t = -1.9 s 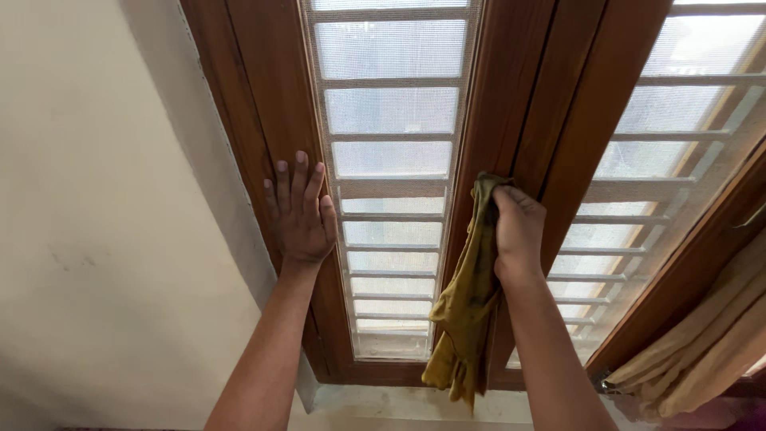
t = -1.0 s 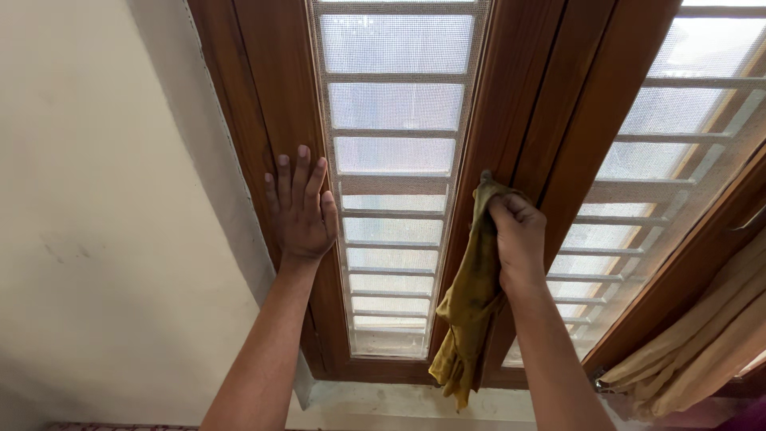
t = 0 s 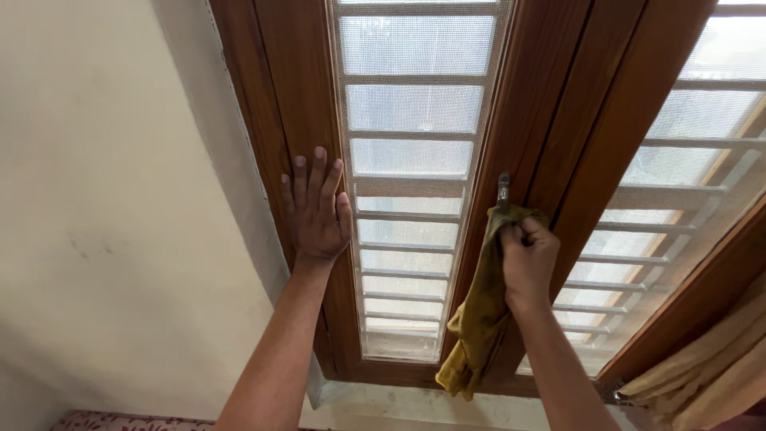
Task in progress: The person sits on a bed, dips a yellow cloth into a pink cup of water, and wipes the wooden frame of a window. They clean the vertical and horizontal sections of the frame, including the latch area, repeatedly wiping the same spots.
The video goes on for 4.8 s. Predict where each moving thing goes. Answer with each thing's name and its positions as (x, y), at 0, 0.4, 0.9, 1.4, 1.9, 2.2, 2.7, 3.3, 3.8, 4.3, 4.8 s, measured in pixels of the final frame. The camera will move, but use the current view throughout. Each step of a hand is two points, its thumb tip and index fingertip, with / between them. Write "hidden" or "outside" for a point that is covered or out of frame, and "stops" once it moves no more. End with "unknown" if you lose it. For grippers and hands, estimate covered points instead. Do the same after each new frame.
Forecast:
yellow cloth: (481, 299) (489, 307) (478, 297) (475, 316) (476, 308) (485, 309) (471, 310) (490, 303) (499, 276) (483, 321) (499, 279)
right hand: (503, 220)/(503, 236) (510, 212)/(497, 207) (503, 227)/(507, 246) (504, 227)/(493, 221) (503, 228)/(491, 222) (500, 239)/(491, 230) (466, 300)/(482, 283) (495, 255)/(508, 235) (514, 225)/(524, 201) (491, 296)/(500, 283) (514, 235)/(527, 206)

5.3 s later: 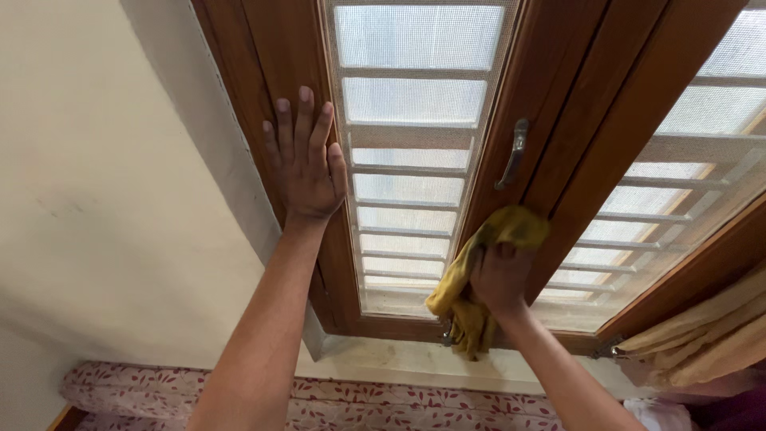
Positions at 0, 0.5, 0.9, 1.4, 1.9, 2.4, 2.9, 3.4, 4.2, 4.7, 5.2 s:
yellow cloth: (469, 273) (464, 263) (437, 266) (416, 237) (435, 234) (426, 243) (426, 269) (411, 263) (412, 245) (417, 253) (408, 231)
right hand: (477, 249)/(491, 241) (458, 250)/(469, 235) (440, 244)/(456, 231) (424, 208)/(450, 189) (438, 220)/(468, 191) (428, 219)/(463, 186) (426, 252)/(457, 219) (413, 242)/(453, 207) (409, 212)/(447, 180) (414, 224)/(452, 192) (411, 188)/(462, 147)

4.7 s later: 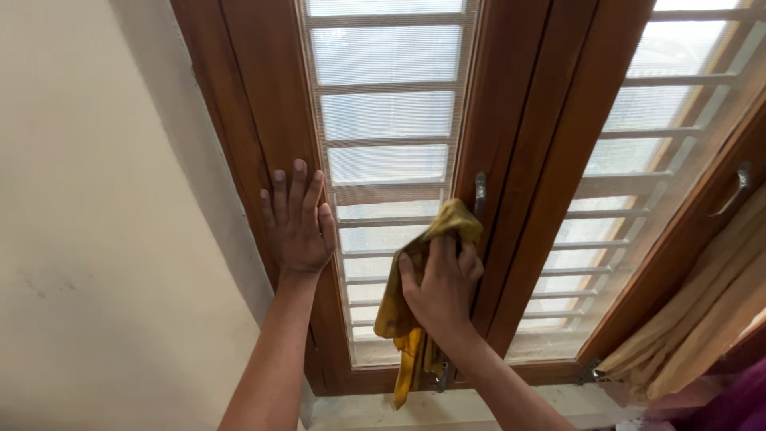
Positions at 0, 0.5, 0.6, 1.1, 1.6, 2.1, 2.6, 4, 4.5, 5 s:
yellow cloth: (409, 287) (400, 267) (405, 277) (407, 275) (412, 274) (502, 281) (459, 261) (472, 219) (483, 181) (487, 201)
left hand: (319, 204)/(316, 171) (320, 206)/(315, 174) (320, 206)/(316, 174) (318, 205)/(314, 173) (315, 206)/(311, 174) (317, 208)/(311, 175) (313, 209)/(309, 175) outside outside (277, 3)/outside
right hand: (403, 262)/(432, 231) (399, 230)/(437, 193) (400, 244)/(439, 205) (402, 241)/(442, 199) (411, 237)/(446, 199) (500, 187)/(499, 173) (461, 189)/(472, 176) (484, 147)/(468, 128) (493, 77)/(477, 62) (515, 93)/(490, 85)

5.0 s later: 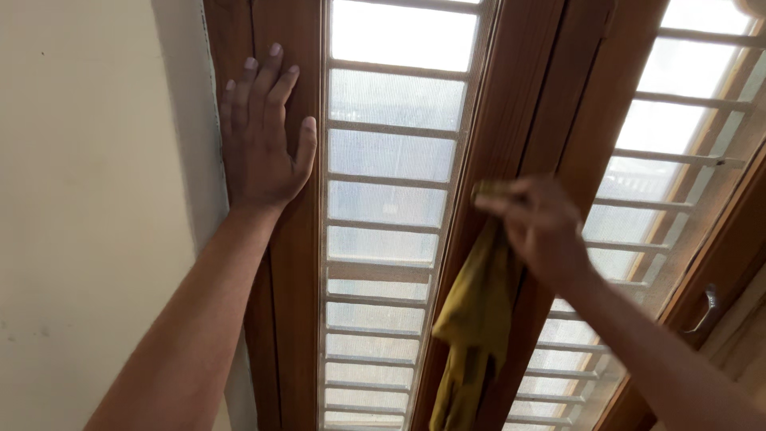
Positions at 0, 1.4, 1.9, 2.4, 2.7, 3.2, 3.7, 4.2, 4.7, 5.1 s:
yellow cloth: (476, 305) (444, 388) (462, 373) (456, 379) (457, 393) outside outside outside outside outside
left hand: (306, 119)/(291, 72) (310, 118)/(292, 81) (305, 123)/(283, 84) (320, 133)/(295, 97) (323, 195)/(296, 153) (321, 204)/(296, 162) (404, 349)/(383, 325) (450, 419)/(444, 415) (480, 414)/(474, 415) (468, 298)/(473, 306)
right hand: (505, 209)/(483, 200) (470, 315)/(473, 303) (488, 288)/(483, 269) (485, 286)/(477, 269) (474, 301)/(471, 272) (462, 366)/(454, 355) (478, 392)/(472, 384) (498, 412)/(495, 411) (504, 417)/(494, 422) (509, 305)/(489, 313)

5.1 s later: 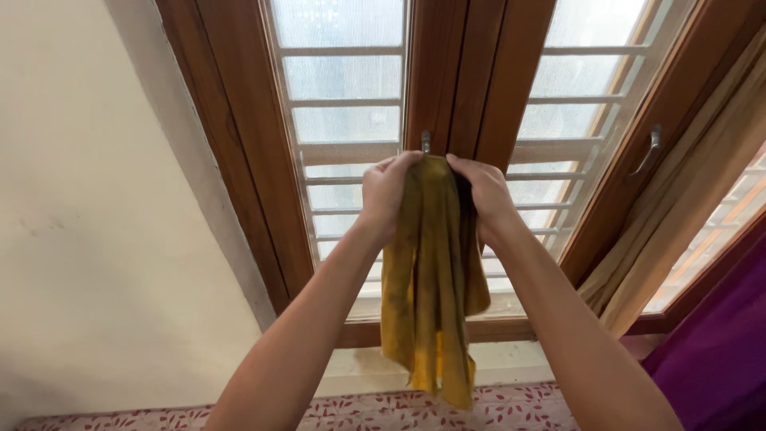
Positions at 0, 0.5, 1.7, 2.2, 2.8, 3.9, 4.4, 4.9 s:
yellow cloth: (431, 273) (421, 240) (419, 242) (418, 242) (424, 242) (435, 338) (429, 317) (432, 238)
left hand: (415, 155)/(424, 164) (409, 143)/(407, 149) (398, 135)/(391, 147) (398, 142)/(389, 153) (406, 151)/(397, 164) (421, 259)/(422, 268) (411, 254)/(408, 255) (401, 144)/(393, 155)
right hand: (454, 159)/(439, 169) (448, 145)/(447, 154) (447, 134)/(453, 141) (447, 135)/(460, 145) (452, 147)/(462, 161) (473, 289)/(461, 294) (461, 247)/(459, 250) (444, 130)/(454, 127)

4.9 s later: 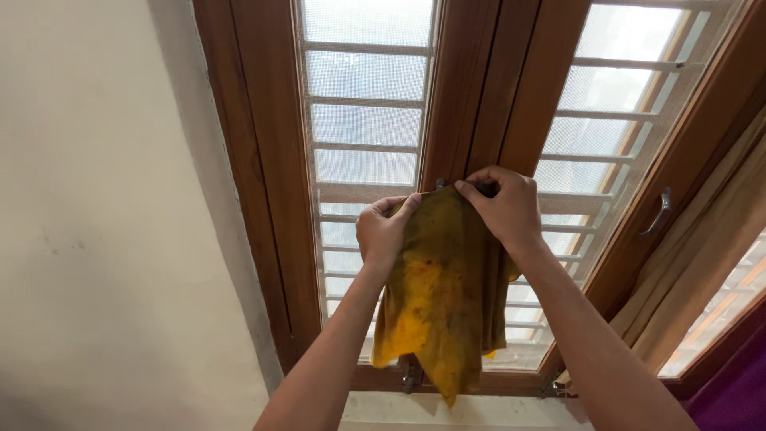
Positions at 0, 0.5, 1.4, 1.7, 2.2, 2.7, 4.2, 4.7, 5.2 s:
yellow cloth: (443, 287) (437, 283) (442, 252) (422, 303) (412, 362) outside (485, 429) outside (379, 420)
left hand: (417, 194)/(408, 204) (412, 192)/(410, 200) (407, 179)/(399, 191) (410, 217)/(407, 222) (420, 277)/(422, 286) (368, 362)/(366, 358) (459, 404)/(463, 399) (405, 399)/(409, 391) (363, 392)/(370, 390)
right hand: (459, 184)/(468, 182) (458, 185)/(466, 181) (443, 154)/(458, 151) (461, 225)/(469, 229) (439, 337)/(429, 338) (401, 397)/(395, 391) (501, 412)/(496, 395) (432, 407)/(429, 390) (391, 401)/(389, 390)

